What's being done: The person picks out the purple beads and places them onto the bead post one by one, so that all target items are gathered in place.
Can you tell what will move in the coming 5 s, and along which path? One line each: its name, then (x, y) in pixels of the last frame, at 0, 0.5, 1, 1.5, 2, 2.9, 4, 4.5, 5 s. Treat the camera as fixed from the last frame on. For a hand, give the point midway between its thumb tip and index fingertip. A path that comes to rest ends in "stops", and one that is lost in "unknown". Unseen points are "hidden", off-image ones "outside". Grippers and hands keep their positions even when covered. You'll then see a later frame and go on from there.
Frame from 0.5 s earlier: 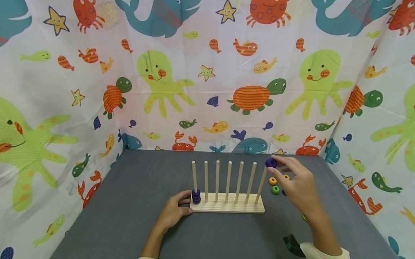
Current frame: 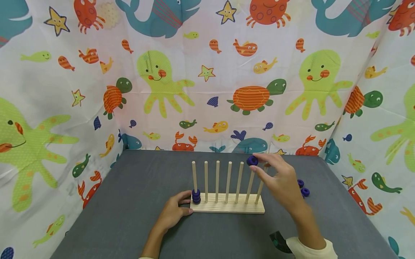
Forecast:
purple bead: (252, 161) (230, 162) (213, 163) (203, 162) (196, 163) (196, 189) stops
right hand: (254, 162) (232, 163) (215, 164) (206, 163) (199, 164) (197, 162) (243, 160) (271, 159) (292, 166)

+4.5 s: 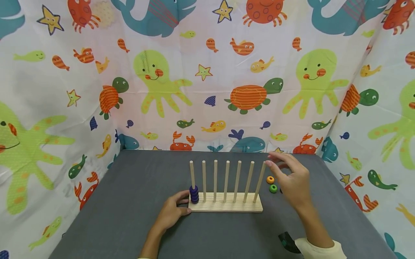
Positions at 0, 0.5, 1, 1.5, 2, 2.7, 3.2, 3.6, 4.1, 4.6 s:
purple bead: (302, 190) (302, 190) (302, 190) (302, 190) (302, 190) (303, 190) (304, 190) (303, 184) (296, 176) (289, 169)
right hand: (269, 158) (289, 165) (301, 170) (302, 176) (302, 181) (303, 188) (303, 190) (302, 183) (295, 175) (288, 168)

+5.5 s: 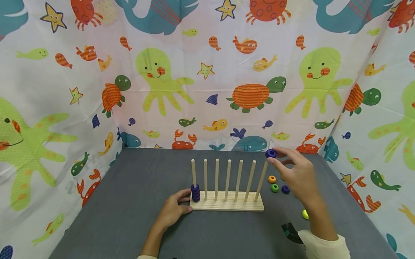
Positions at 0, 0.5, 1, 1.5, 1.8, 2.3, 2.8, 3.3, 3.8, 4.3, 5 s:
purple bead: (271, 154) (256, 153) (242, 154) (223, 158) (213, 160) (203, 161) (196, 160) (193, 160) (195, 184) stops
right hand: (271, 155) (258, 155) (244, 156) (226, 159) (216, 161) (205, 162) (198, 161) (196, 160) (206, 158) (235, 156) (270, 154)

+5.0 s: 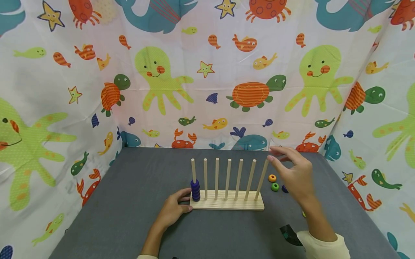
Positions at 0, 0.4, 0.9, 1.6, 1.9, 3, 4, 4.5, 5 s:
purple bead: (299, 193) (299, 193) (299, 193) (299, 193) (299, 193) (299, 193) (295, 182) (289, 173) (284, 162)
right hand: (270, 153) (284, 155) (296, 165) (298, 180) (299, 185) (298, 192) (294, 181) (288, 172) (283, 161)

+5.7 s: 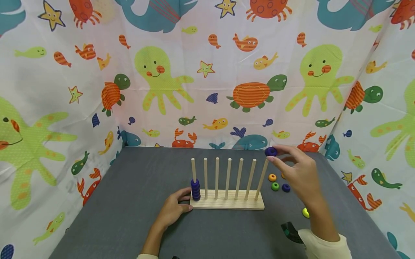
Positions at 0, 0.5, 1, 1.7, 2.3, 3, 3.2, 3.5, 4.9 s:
purple bead: (271, 152) (253, 151) (232, 151) (207, 155) (196, 159) (193, 158) (193, 158) (195, 179) (195, 179)
right hand: (271, 153) (255, 153) (235, 153) (211, 156) (199, 160) (196, 159) (196, 159) (196, 160) (257, 150)

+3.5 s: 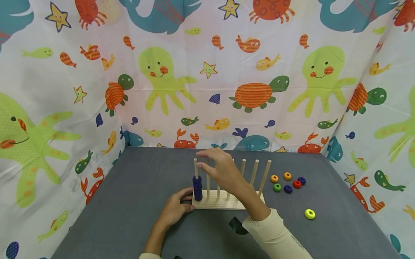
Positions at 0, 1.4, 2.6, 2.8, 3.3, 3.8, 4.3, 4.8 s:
right hand: (198, 160) (260, 151) (296, 167) (298, 171) (302, 178) (303, 182) stops

